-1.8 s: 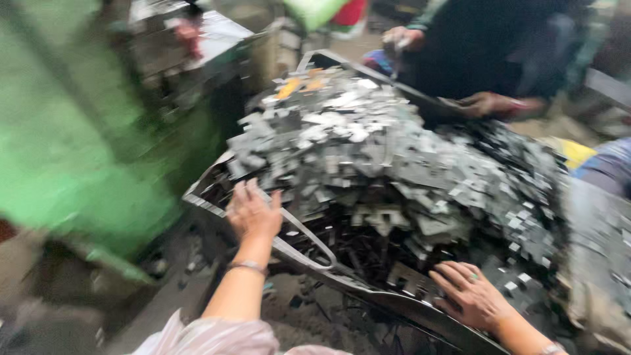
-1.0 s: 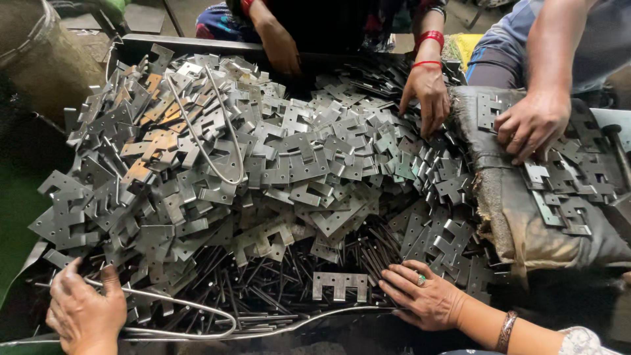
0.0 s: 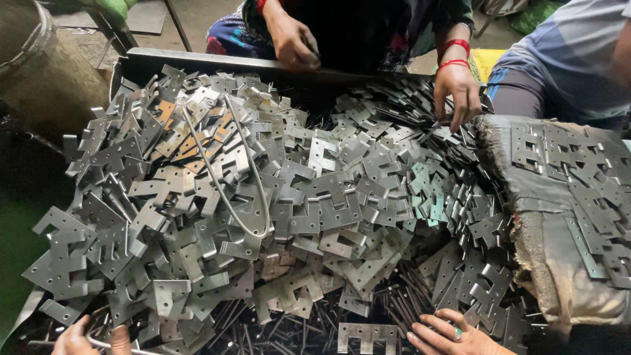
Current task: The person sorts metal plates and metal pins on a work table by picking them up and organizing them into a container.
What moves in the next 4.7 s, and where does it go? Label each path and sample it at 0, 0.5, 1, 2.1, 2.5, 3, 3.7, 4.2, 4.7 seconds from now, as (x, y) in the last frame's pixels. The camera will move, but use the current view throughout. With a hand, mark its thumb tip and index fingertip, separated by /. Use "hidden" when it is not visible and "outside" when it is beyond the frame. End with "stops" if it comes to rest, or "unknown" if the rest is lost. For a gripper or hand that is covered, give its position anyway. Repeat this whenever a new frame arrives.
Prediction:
notched steel hinge plate: hidden hidden hidden (286, 280) (290, 279) (284, 316) (298, 337) outside (283, 333)
dark steel hinge leaf: hidden hidden hidden (433, 276) (433, 276) (438, 288) (438, 295) (436, 305) (429, 286)
left hand: (119, 320)/(87, 326) (131, 321)/(97, 328) (123, 320)/(77, 316) (257, 322)/(271, 302) (264, 314)/(276, 298) (273, 316)/(285, 304) (296, 335)/(300, 310) (313, 354)/(319, 342) (290, 316)/(291, 302)
right hand: (428, 341)/(410, 334) outside/(409, 328) outside/(416, 324) (438, 280)/(436, 266) (454, 322)/(442, 290) (454, 337)/(443, 300) (457, 309)/(455, 295) (441, 323)/(437, 303) (453, 303)/(443, 287)

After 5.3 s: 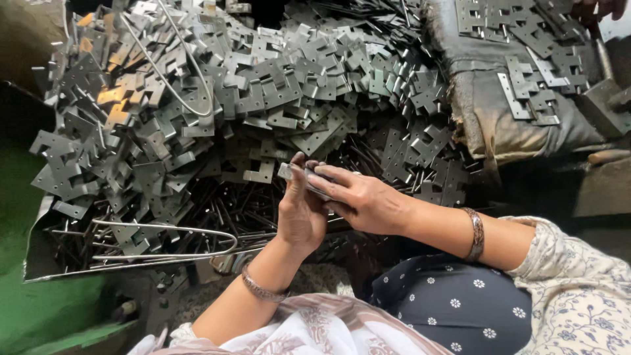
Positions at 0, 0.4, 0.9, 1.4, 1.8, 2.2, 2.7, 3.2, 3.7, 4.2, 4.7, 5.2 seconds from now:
notched steel hinge plate: (304, 181) (388, 143) (504, 65) hidden hidden hidden hidden hidden hidden hidden hidden hidden
dark steel hinge leaf: (315, 183) (391, 146) (504, 65) hidden hidden hidden hidden hidden hidden hidden hidden hidden
notched steel hinge plate: hidden hidden (278, 174) (226, 156) (176, 172) (267, 190) (244, 160) (279, 206) (299, 207) (359, 164) (541, 51) hidden
dark steel hinge leaf: hidden hidden hidden hidden (395, 163) (380, 147) (367, 172) (348, 176) (344, 184) (362, 161) (541, 51) hidden
three-pronged steel hinge plate: (331, 205) (331, 205) (331, 205) (331, 205) (331, 205) (331, 205) (331, 205) (331, 205) (339, 208) (346, 211) (354, 214) (343, 190)
thin metal pin: hidden hidden hidden hidden hidden hidden hidden (294, 214) (310, 209) hidden hidden hidden
left hand: (288, 173)/(302, 157) (295, 210)/(288, 171) (286, 195)/(296, 181) (206, 156)/(206, 153) (193, 195)/(179, 169) (272, 185)/(266, 177) (252, 160)/(244, 158) (270, 183)/(278, 181) (301, 188)/(311, 176) (363, 196)/(348, 168) (340, 223)/(348, 197) (349, 201)/(343, 191)
right hand: (331, 209)/(311, 180) (409, 155)/(399, 131) (508, 98)/(512, 66) (400, 185)/(379, 166) (413, 181)/(390, 163) (387, 138)/(387, 131) (368, 162)/(363, 155) (354, 176)/(341, 157) (352, 185)/(337, 159) (375, 156)/(364, 144) (542, 63)/(544, 47) (438, 97)/(437, 82)

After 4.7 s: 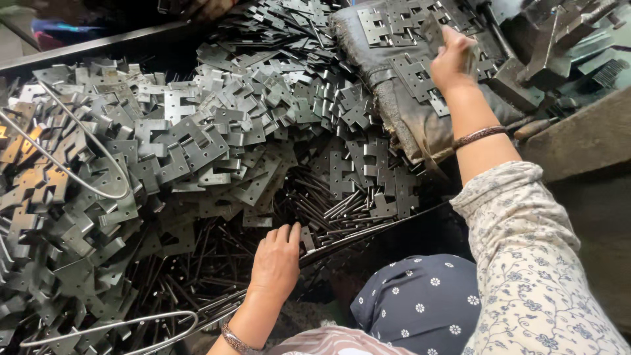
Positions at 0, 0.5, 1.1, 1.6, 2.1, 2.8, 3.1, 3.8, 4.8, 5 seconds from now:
three-pronged steel hinge plate: (304, 240) (285, 220) (300, 197) (303, 187) (220, 224) (271, 171) (415, 55) (422, 73) hidden hidden
dark steel hinge leaf: hidden (336, 169) (336, 169) (327, 161) (306, 151) (271, 170) (415, 55) (422, 73) hidden hidden
notched steel hinge plate: hidden hidden hidden hidden hidden hidden hidden (244, 181) (217, 232) (219, 233)
dark steel hinge leaf: hidden hidden hidden hidden hidden hidden hidden hidden (316, 169) (302, 181)
left hand: (292, 252)/(294, 223) (293, 230)/(285, 220) (289, 203)/(297, 182) (293, 188)/(295, 184) (206, 203)/(216, 196) (268, 208)/(241, 176) (227, 192)/(214, 167) (267, 214)/(257, 201) (211, 239)/(208, 238) (218, 240)/(213, 241)
right hand: (442, 48)/(440, 33) (355, 103)/(350, 89) (335, 182)/(315, 141) (328, 182)/(312, 145) (325, 149)/(319, 141) (302, 178)/(296, 170) (424, 69)/(425, 61) (417, 75)/(424, 68) (318, 173)/(328, 167) (302, 189)/(309, 180)

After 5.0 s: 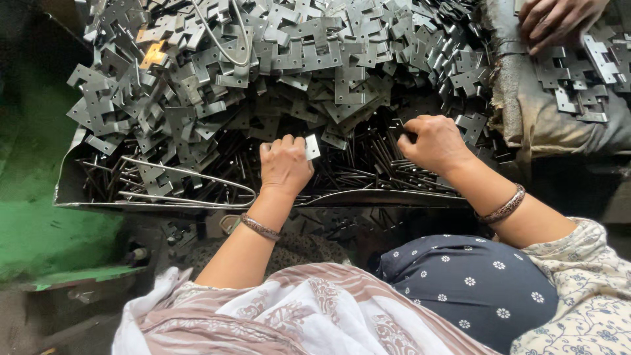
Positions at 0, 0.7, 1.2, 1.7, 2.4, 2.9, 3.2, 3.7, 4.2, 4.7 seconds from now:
notched steel hinge plate: (306, 148) (295, 175) (298, 172) (279, 175) (337, 194) (337, 185) (337, 172) (445, 94) (552, 58) (560, 76)
dark steel hinge leaf: (402, 130) (385, 146) (527, 186) (408, 135) (354, 181) (339, 183) (337, 170) (445, 94) (552, 58) (554, 74)
left hand: (302, 154)/(298, 152) (301, 184)/(286, 177) (289, 183)/(286, 174) (292, 156)/(300, 160) (343, 181)/(351, 164) (297, 157)/(348, 153) (296, 151)/(329, 150) (326, 184)/(316, 144) (203, 173)/(179, 154) (316, 98)/(293, 55)
right hand: (400, 137)/(408, 133) (395, 137)/(393, 137) (545, 161)/(529, 158) (417, 119)/(406, 119) (375, 195)/(370, 189) (360, 201)/(353, 194) (341, 206)/(325, 171) (457, 114)/(446, 95) (549, 79)/(560, 49) (421, 123)/(420, 109)

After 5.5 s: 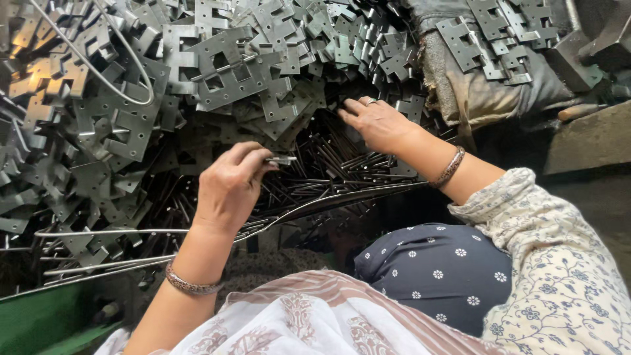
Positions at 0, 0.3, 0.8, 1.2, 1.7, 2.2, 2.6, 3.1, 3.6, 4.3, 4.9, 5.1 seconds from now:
notched steel hinge plate: (276, 161) (226, 196) (82, 223) (187, 198) (215, 188) (256, 207) (255, 211) (293, 180) (315, 197) (306, 211) (307, 206) (312, 197)
dark steel hinge leaf: hidden hidden (344, 131) (334, 160) (329, 153) (298, 164) (259, 211) (293, 180) (315, 197) (306, 211) (307, 206) (312, 197)
thin metal pin: hidden hidden hidden hidden (228, 177) (281, 204) hidden hidden hidden hidden hidden hidden
left hand: (270, 164)/(266, 153) (201, 200)/(207, 186) (141, 201)/(107, 156) (224, 181)/(224, 176) (241, 173)/(240, 168) (260, 181)/(267, 160) (226, 181)/(259, 169) (226, 202)/(221, 178) (72, 233)/(35, 242) (80, 225)/(45, 239) (85, 215)/(47, 231) (85, 216)/(49, 231)
right hand: (371, 138)/(344, 110) (366, 125)/(345, 105) (353, 132)/(346, 121) (344, 159)/(341, 146) (335, 147)/(334, 140) (307, 164)/(289, 124) (282, 227)/(248, 195) (314, 179)/(287, 155) (334, 188)/(306, 183) (331, 198)/(294, 200) (337, 195)/(296, 195) (339, 189)/(298, 184)

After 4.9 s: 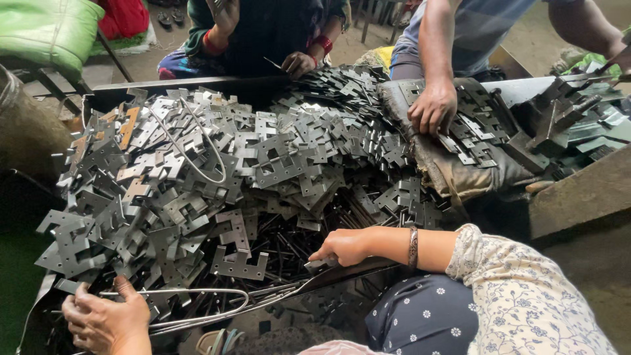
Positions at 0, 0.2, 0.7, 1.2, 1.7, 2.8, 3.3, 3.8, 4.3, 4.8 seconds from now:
notched steel hinge plate: (319, 263) (323, 255) (372, 178) (436, 130) (437, 134) hidden hidden hidden hidden hidden
dark steel hinge leaf: (319, 263) (323, 255) (372, 178) (436, 130) (434, 133) hidden hidden hidden hidden hidden
notched steel hinge plate: (279, 171) (279, 171) (279, 171) (279, 171) (270, 164) (275, 236) (239, 245) (227, 240) (294, 252) (279, 252)
dark steel hinge leaf: hidden hidden hidden hidden hidden hidden hidden (337, 185) (343, 177) (344, 207)
left hand: (122, 276)/(86, 291) (121, 278)/(87, 292) (122, 266)/(94, 272) (110, 285)/(81, 291) (112, 274)/(92, 280) (254, 231)/(256, 217) (208, 227)/(211, 222) (236, 221)/(237, 210) (291, 251)/(292, 249) (286, 251)/(289, 249)
right hand: (345, 257)/(308, 258) (346, 251)/(310, 248) (392, 185)/(364, 168) (430, 131)/(426, 118) (288, 174)/(284, 137) (296, 248)/(290, 211) (340, 195)/(348, 175) (334, 206)/(336, 188) (345, 188)/(339, 173) (374, 214)/(346, 205)

